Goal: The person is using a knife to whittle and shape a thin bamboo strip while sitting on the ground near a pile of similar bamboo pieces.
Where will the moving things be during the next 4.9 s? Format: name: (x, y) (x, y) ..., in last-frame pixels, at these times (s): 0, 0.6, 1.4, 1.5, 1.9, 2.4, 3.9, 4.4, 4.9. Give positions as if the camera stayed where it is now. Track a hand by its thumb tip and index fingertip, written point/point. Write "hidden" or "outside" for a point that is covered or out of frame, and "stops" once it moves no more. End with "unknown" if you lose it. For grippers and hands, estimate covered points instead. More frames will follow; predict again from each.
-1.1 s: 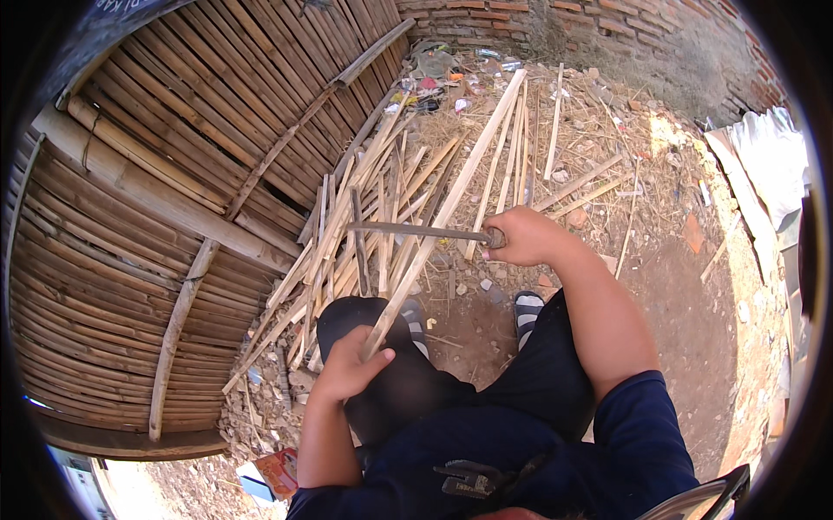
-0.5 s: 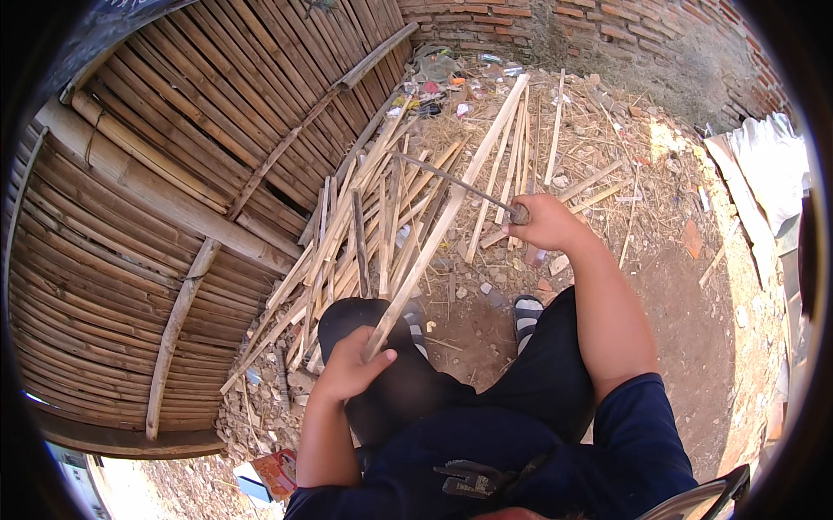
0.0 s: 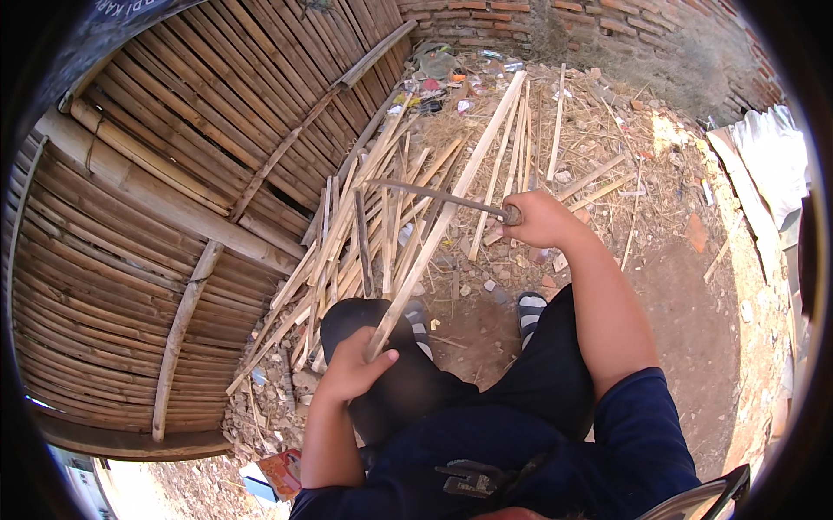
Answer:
long metal knife: (445, 198) (408, 281) (414, 260) (448, 197) (423, 244) (476, 170) (497, 163) (415, 273) (432, 228)
right hand: (500, 236)/(506, 217) (476, 278)/(477, 256) (486, 267)/(488, 245) (503, 236)/(510, 217) (488, 266)/(490, 241) (518, 221)/(526, 202) (525, 213)/(534, 194) (486, 275)/(484, 251) (495, 258)/(498, 235)

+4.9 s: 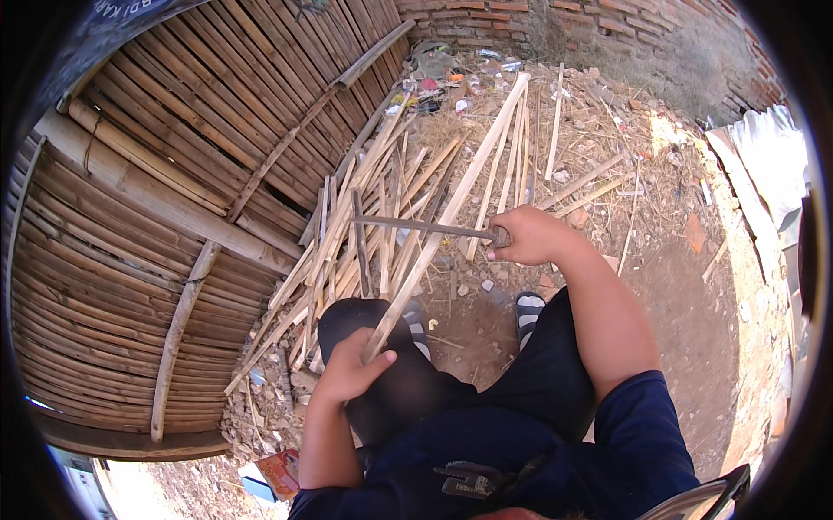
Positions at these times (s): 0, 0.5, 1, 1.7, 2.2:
long metal knife: (429, 227) (463, 184) (406, 279) (412, 252) (475, 180)
right hand: (493, 258)/(496, 235) (510, 233)/(517, 210) (479, 284)/(478, 259) (481, 270)/(481, 247) (511, 226)/(519, 205)

